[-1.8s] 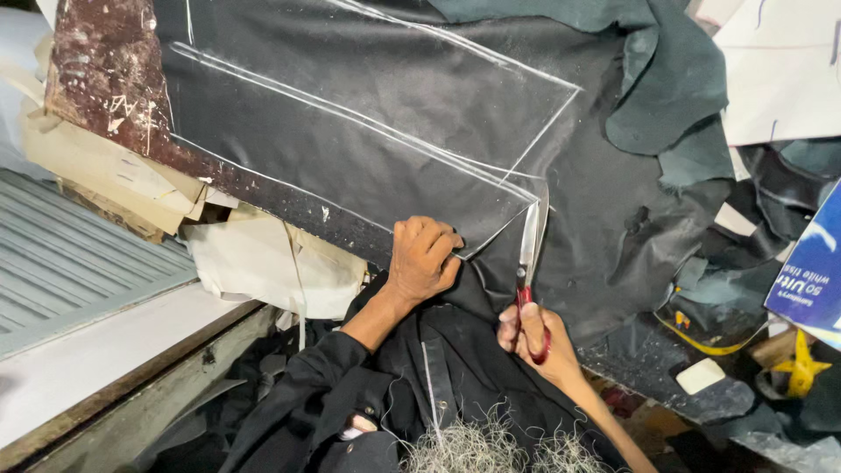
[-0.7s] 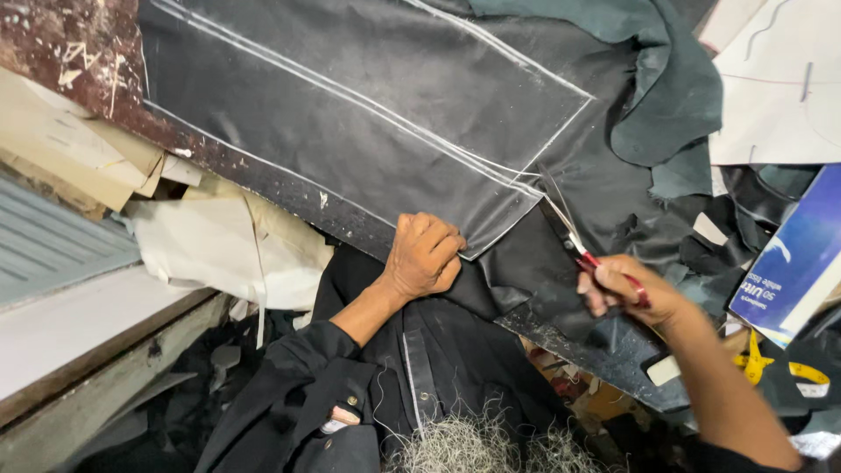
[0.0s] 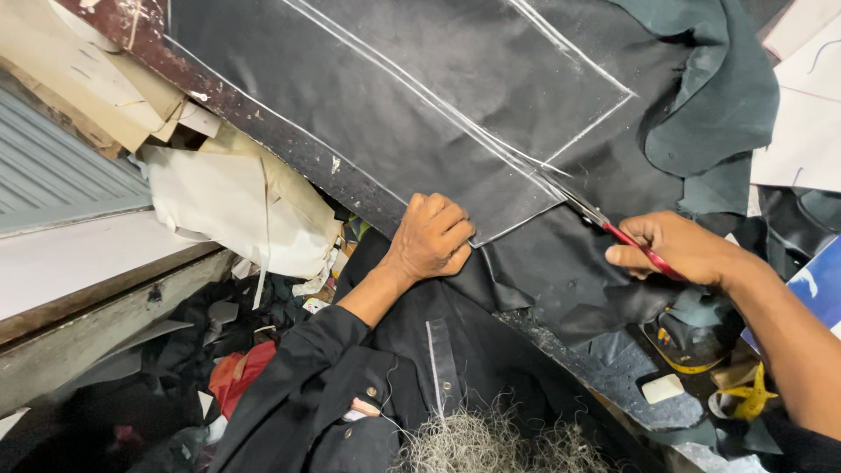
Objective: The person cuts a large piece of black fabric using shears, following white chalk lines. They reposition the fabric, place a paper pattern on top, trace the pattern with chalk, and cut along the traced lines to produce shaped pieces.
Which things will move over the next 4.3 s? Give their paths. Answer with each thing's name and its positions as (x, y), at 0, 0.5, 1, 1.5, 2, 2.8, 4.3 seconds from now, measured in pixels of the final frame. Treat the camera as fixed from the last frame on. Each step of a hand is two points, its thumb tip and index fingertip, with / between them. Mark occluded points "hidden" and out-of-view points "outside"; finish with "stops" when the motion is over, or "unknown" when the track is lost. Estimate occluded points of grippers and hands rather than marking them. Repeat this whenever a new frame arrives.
red-handled shears: (605, 223) (581, 196) (550, 169) (514, 128) (469, 88) (401, 37) (374, 122)
large black leather hide: (572, 99) (575, 80) (570, 19) stops
chalk-outlined black leather panel: (361, 112) (365, 114) (354, 108) (348, 94) (336, 91) (346, 87) (317, 76)
left hand: (464, 241)/(464, 234) (468, 240)/(469, 230) (472, 237)/(467, 232) (472, 230)/(468, 221) (479, 228)/(474, 214) (499, 226)/(497, 207) (394, 208)/(386, 205)
right hand: (609, 260)/(631, 268) (585, 232)/(610, 238) (548, 201)/(579, 212) (516, 164)/(551, 175) (476, 118)/(511, 133) (409, 67)/(437, 73) (385, 144)/(409, 164)

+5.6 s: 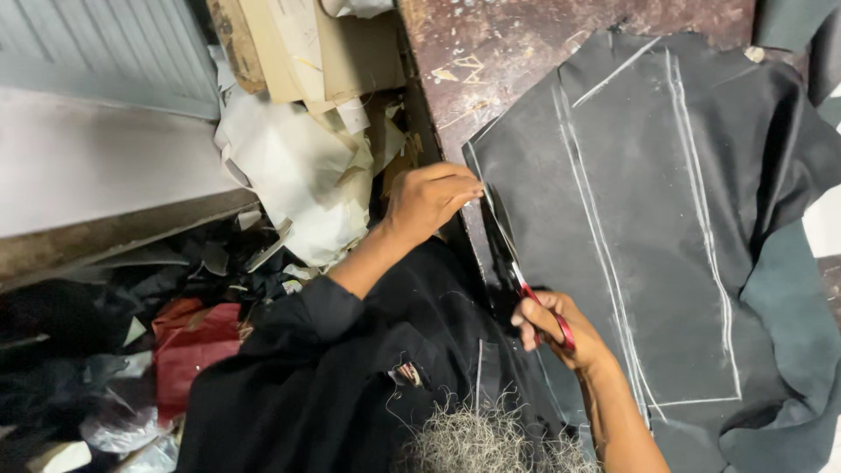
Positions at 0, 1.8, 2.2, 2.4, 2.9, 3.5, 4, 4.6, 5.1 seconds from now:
red-handled shears: (520, 279) (752, 426) (724, 467) outside outside outside stops
large black leather hide: (723, 263) (723, 263) (711, 245) (716, 303) (673, 319) (642, 336) (628, 330) (658, 359) (629, 336)
chalk-outlined black leather panel: (545, 243) (613, 268) (593, 253) (582, 275) (500, 348) stops
right hand: (525, 305)/(519, 322) (670, 390)/(665, 407) (651, 449)/(639, 458) outside outside (727, 379)/(741, 378) (713, 330)/(726, 329) (622, 405)/(640, 391) (669, 413)/(685, 391)

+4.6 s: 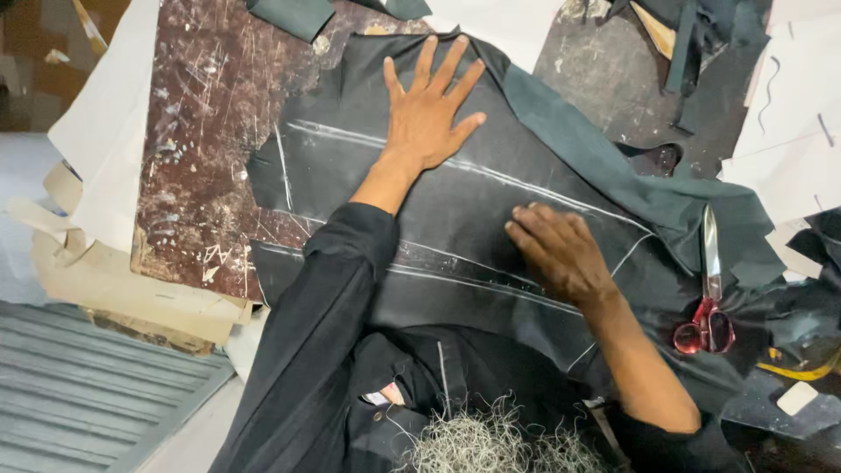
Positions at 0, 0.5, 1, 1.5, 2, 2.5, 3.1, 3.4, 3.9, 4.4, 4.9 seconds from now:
large black leather hide: (526, 177) (499, 197) (534, 217) (533, 226) (552, 220) (539, 211) (526, 248) stops
chalk-outlined black leather panel: (440, 305) (440, 305) (440, 305) (440, 305) (440, 305) (440, 305) (454, 309) (455, 312) (483, 246) (491, 230) (470, 219)
left hand: (482, 124)/(482, 70) (365, 72)/(364, 52) (527, 119)/(488, 122) (419, 28)/(423, 15) (365, 156)/(342, 111) (274, 158)/(263, 157) (400, 248)/(389, 207) (335, 269)/(291, 258) (331, 214)/(299, 204) (317, 193)/(280, 182) (302, 179)/(263, 178)
right hand: (534, 242)/(516, 225) (623, 167)/(603, 142) (573, 159)/(579, 127) (546, 277)/(534, 258) (647, 191)/(664, 160) (633, 242)/(644, 220) (571, 317)/(606, 300) (593, 343)/(604, 334) (643, 265)/(664, 258) (650, 237)/(692, 217) (645, 220)/(691, 208)

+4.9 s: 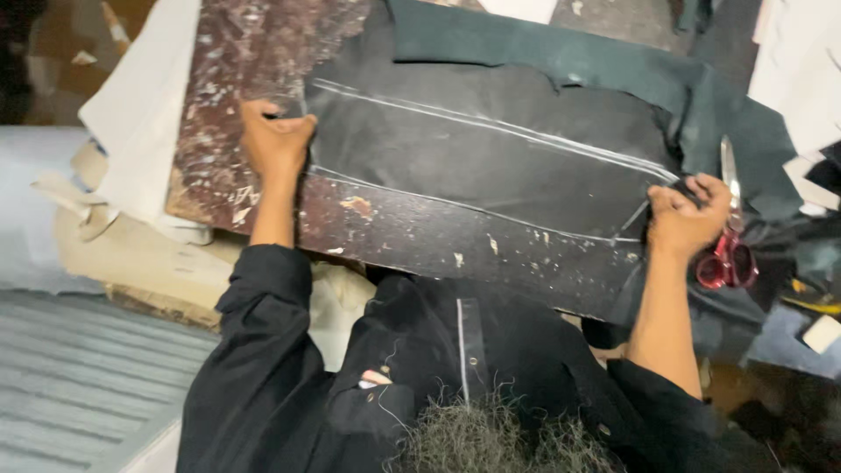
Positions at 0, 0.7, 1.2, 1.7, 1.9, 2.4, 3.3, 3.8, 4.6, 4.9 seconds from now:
red-handled shears: (729, 230) (729, 230) (729, 230) (729, 230) outside (825, 175) (596, 240) (601, 227) (638, 186) (643, 187)
large black leather hide: (578, 99) (578, 99) (578, 99) (578, 99) (578, 99) (578, 99) (623, 47) (595, 50) (583, 66) (578, 75)
chalk-outlined black leather panel: (480, 168) (477, 160) (470, 134) (496, 119) (469, 125) stops
left hand: (311, 115)/(271, 109) (305, 105)/(265, 96) (480, 156)/(473, 125) (613, 143)/(629, 109) (631, 147)/(649, 122) (624, 170)/(688, 120) (590, 159)/(620, 130) (588, 158)/(615, 126) (592, 162)/(619, 129) (594, 166)/(622, 131)
right hand: (656, 190)/(703, 176) (649, 176)/(691, 165) (744, 225)/(820, 185) (768, 220)/(826, 184) (731, 225)/(769, 199) (724, 225)/(717, 234) (559, 270)/(541, 285) (558, 259)/(542, 281) (593, 222)/(572, 245) (600, 235)/(580, 257)

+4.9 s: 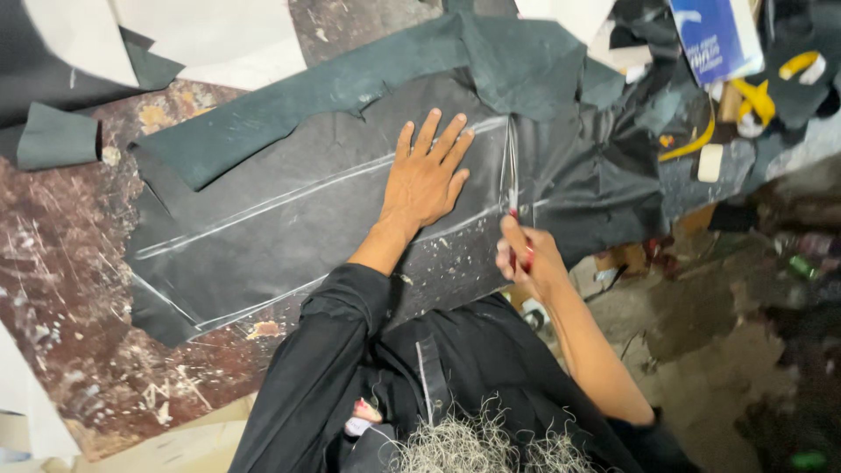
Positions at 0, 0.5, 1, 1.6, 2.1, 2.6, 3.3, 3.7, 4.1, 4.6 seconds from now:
red-handled shears: (513, 200) (579, 127) (579, 105) (543, 102) (509, 98) (487, 97) (421, 100) (392, 104) (353, 119) (310, 135)
large black leather hide: (401, 102) (411, 88) stops
left hand: (465, 173)/(469, 131) (475, 198)/(485, 156) (495, 191)/(500, 169) (494, 186)/(497, 172) (490, 183)/(490, 169) (496, 178)/(498, 169) (489, 168)/(488, 162) (483, 161)/(481, 159) stops
right hand: (507, 225)/(503, 250) (605, 135)/(621, 152) (607, 127)/(640, 108) (572, 127)/(596, 100) (532, 126)/(562, 101) (512, 122)/(536, 99) (443, 125)/(461, 101) (405, 136)/(425, 112) (367, 152)/(388, 125) (323, 169)/(343, 139)

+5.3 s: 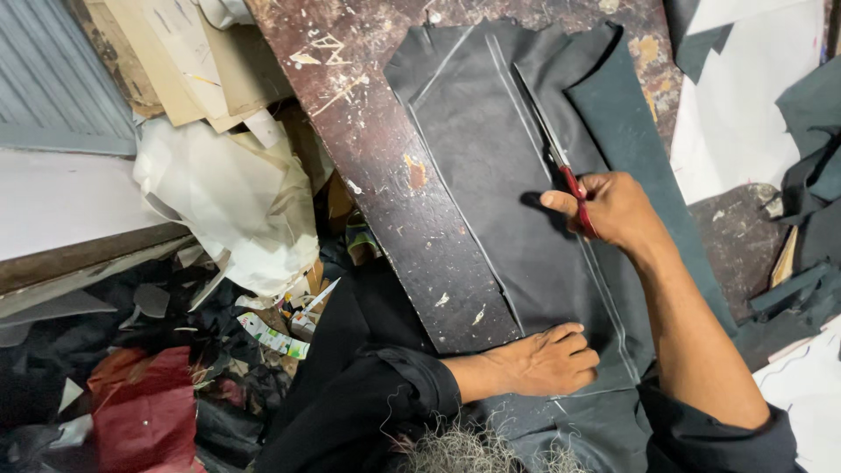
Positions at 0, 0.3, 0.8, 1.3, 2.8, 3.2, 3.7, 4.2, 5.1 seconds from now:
red-handled shears: (562, 164) (547, 144) (539, 117) (551, 136) (435, 166) (507, 376) outside outside outside
chalk-outlined black leather panel: (513, 217) (513, 217) (513, 217) (513, 217) (513, 217) (513, 217) (513, 217) (519, 270) (528, 285)
small black leather offcut: hidden hidden hidden hidden (401, 145) (455, 145) (467, 179) stops
left hand: (576, 379)/(579, 374) (573, 380)/(584, 373) (576, 378)/(573, 371) (543, 378)/(572, 378) (419, 148)/(421, 145) (502, 213)/(524, 208) (531, 412)/(526, 403) (553, 447)/(546, 447) (555, 454)/(550, 457)
right hand: (545, 202)/(578, 221) (538, 178)/(566, 201) (524, 154)/(558, 173) (541, 158)/(545, 189) (408, 182)/(388, 215) (484, 385)/(458, 390) outside outside outside

